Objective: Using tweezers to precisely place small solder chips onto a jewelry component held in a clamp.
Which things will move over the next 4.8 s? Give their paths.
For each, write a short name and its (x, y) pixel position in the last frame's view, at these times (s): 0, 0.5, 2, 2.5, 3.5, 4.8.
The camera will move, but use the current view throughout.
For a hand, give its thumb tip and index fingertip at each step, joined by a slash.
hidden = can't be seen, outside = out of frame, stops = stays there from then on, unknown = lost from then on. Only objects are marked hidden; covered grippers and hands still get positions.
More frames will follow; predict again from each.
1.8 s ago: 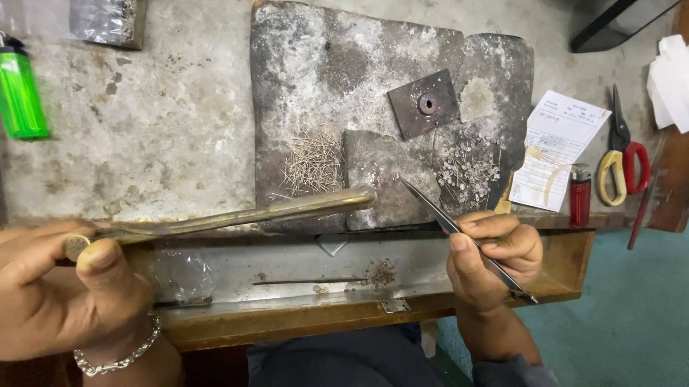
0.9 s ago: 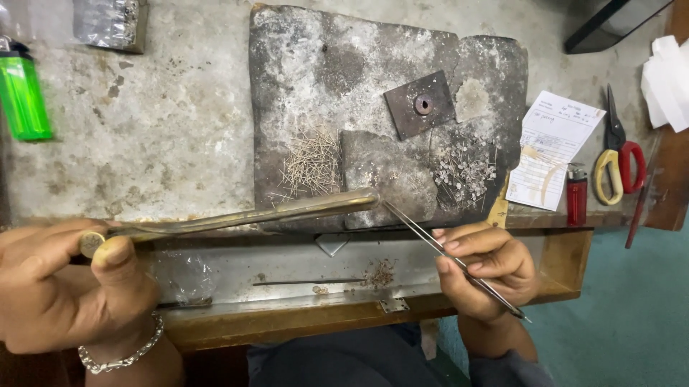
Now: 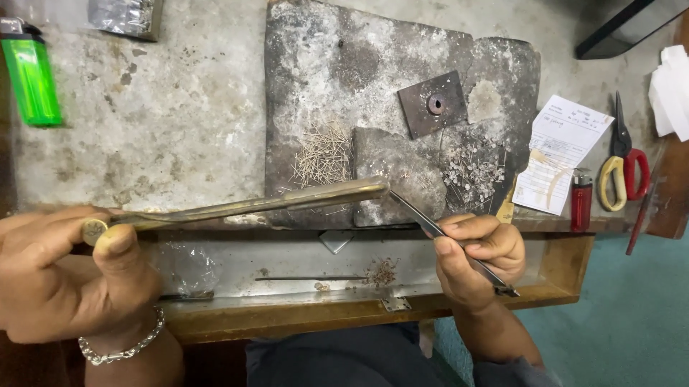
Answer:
steel tweezers: (452, 244) (452, 246) (451, 244) (474, 239) (497, 255) (478, 260)
left hand: (116, 224)/(110, 233) (122, 228)/(103, 226) (100, 225)/(102, 241) (104, 224)/(107, 238) (113, 228)/(108, 246) (116, 225)/(113, 238)
right hand: (442, 244)/(470, 253) (435, 245)/(464, 252) (443, 246)/(472, 253) (467, 236)/(498, 250) (484, 249)/(517, 263) (461, 259)/(492, 267)

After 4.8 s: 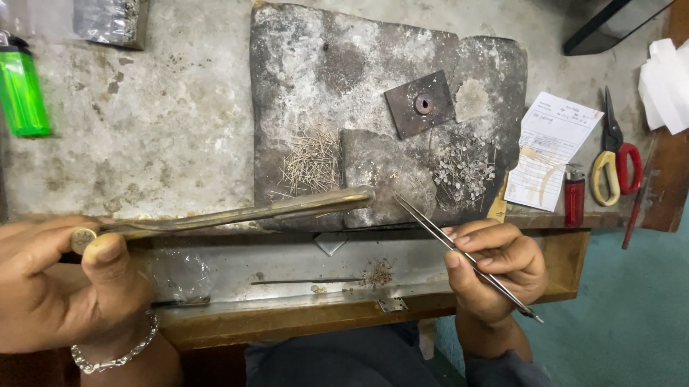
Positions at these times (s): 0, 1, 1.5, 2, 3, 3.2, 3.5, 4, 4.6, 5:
brass soldering torch: (226, 217) (229, 216) (234, 215) (231, 213) (243, 208) stops
steel tweezers: (468, 258) (466, 260) (465, 260) (450, 243) (450, 243) (449, 244) (447, 245) (447, 243) stops
left hand: (104, 232)/(103, 245) (106, 228)/(105, 239) (108, 234)/(93, 233) (103, 234)/(92, 234) (116, 228)/(103, 229) (116, 228)/(103, 229) (118, 228)/(102, 229) (117, 225)/(108, 226) (123, 223)/(107, 223) (124, 226)/(108, 227)
right hand: (452, 258)/(482, 264) (449, 261)/(479, 264) (449, 261)/(483, 271) (438, 240)/(468, 253) (435, 240)/(464, 250) (436, 240)/(464, 252) (429, 241)/(460, 251) (432, 240)/(463, 253) (438, 238)/(467, 250) (438, 240)/(468, 250)

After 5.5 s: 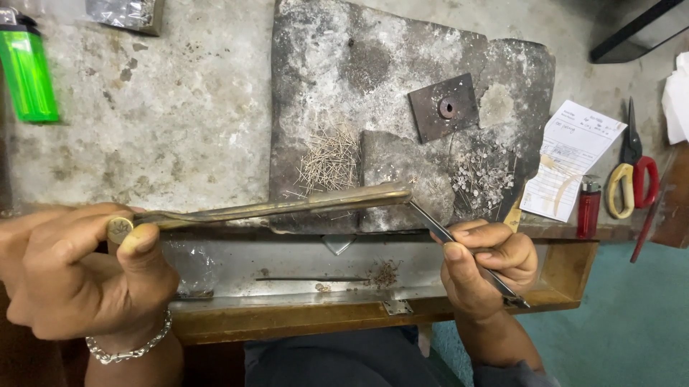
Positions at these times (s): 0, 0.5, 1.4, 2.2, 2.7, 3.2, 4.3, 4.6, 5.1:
brass soldering torch: (263, 210) (262, 210) (262, 209) (231, 216) (244, 219) (248, 222) (255, 213) (256, 211) (261, 210)
steel tweezers: (468, 254) (464, 254) (465, 254) (501, 252) (487, 244) (494, 262) (468, 253) stops
left hand: (136, 226)/(119, 228) (139, 228)/(118, 227) (140, 226)/(122, 225) (92, 239)/(86, 244) (120, 235)/(106, 236) (127, 231)/(124, 246) (131, 235)/(115, 231) (134, 236)/(115, 230) (139, 230)/(120, 228)
right hand: (453, 249)/(483, 263) (448, 248)/(478, 262) (447, 249)/(477, 262) (495, 247)/(519, 257) (479, 241)/(507, 252) (481, 260)/(515, 273) (454, 250)/(484, 262) (452, 249)/(483, 262) (450, 249)/(477, 259)

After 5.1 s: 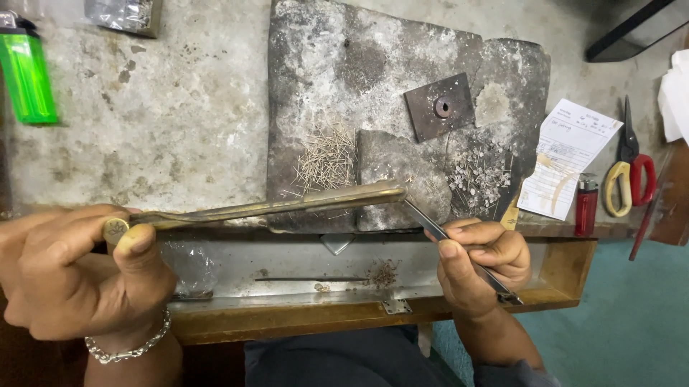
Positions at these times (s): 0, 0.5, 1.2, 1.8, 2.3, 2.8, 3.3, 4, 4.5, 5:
steel tweezers: (463, 252) (460, 251) (461, 251) (461, 253) (465, 250) (461, 252) (460, 252) (486, 245) (482, 243) (487, 253)
left hand: (136, 229)/(118, 227) (135, 230)/(117, 228) (137, 230)/(117, 228) (133, 231)/(114, 231) (130, 230)/(111, 230) (129, 230)/(114, 231) (133, 230)/(111, 230) (122, 232)/(112, 234) stops
right hand: (447, 247)/(474, 257) (444, 248)/(472, 258) (445, 248)/(473, 256) (445, 248)/(471, 258) (448, 248)/(477, 257) (444, 248)/(473, 258) (445, 246)/(475, 259) (480, 242)/(508, 256) (473, 242)/(505, 254) (475, 251)/(506, 264)

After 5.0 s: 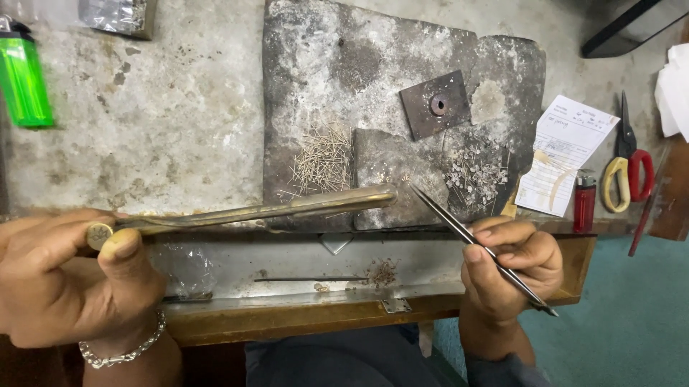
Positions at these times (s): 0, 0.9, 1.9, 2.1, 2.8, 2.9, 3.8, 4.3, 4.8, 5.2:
brass soldering torch: (245, 214) (247, 208) (236, 203) (233, 205) (226, 200) (226, 200) (235, 213) (248, 214) (240, 213) (239, 213)
steel tweezers: (484, 250) (477, 266) (450, 245) (450, 246) (480, 217) (490, 190) (457, 240) (464, 242) (509, 184) (496, 206)
left hand: (123, 234)/(115, 239) (127, 230)/(109, 224) (109, 227)/(88, 228) (101, 230)/(84, 230) (89, 232)/(68, 230) (91, 232)/(71, 227) (103, 236)/(89, 231) (116, 228)/(98, 227) (111, 234)/(92, 230) (107, 236)/(93, 230)
right hand: (473, 248)/(503, 261) (467, 267)/(502, 285) (436, 245)/(469, 256) (436, 246)/(469, 254) (449, 209)/(488, 217) (455, 188)/(492, 195) (449, 243)/(476, 242) (461, 240)/(484, 242) (469, 178)/(501, 185) (470, 210)/(507, 207)

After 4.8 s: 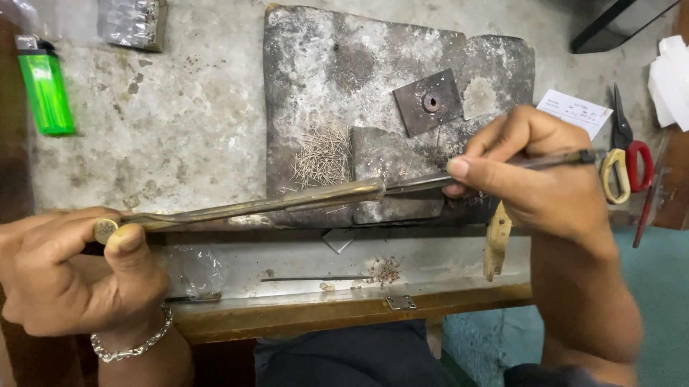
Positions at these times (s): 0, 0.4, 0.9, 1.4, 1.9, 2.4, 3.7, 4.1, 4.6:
steel tweezers: (495, 172) (486, 195) (456, 240) (458, 240) (457, 239) (457, 240) (490, 238) (479, 229) (477, 228)
left hand: (125, 227)/(108, 225) (122, 228)/(109, 226) (140, 221)/(121, 223) (141, 225)/(119, 224) (138, 228)/(119, 224) (141, 223)/(119, 221) (121, 230)/(101, 232) stops
right hand: (458, 169)/(489, 174) (463, 200)/(497, 196) (448, 242)/(475, 245) (451, 242)/(477, 243) (449, 240)/(474, 243) (448, 241)/(473, 243) (491, 239)/(513, 242) (479, 234)/(503, 237) (473, 235)/(500, 238)

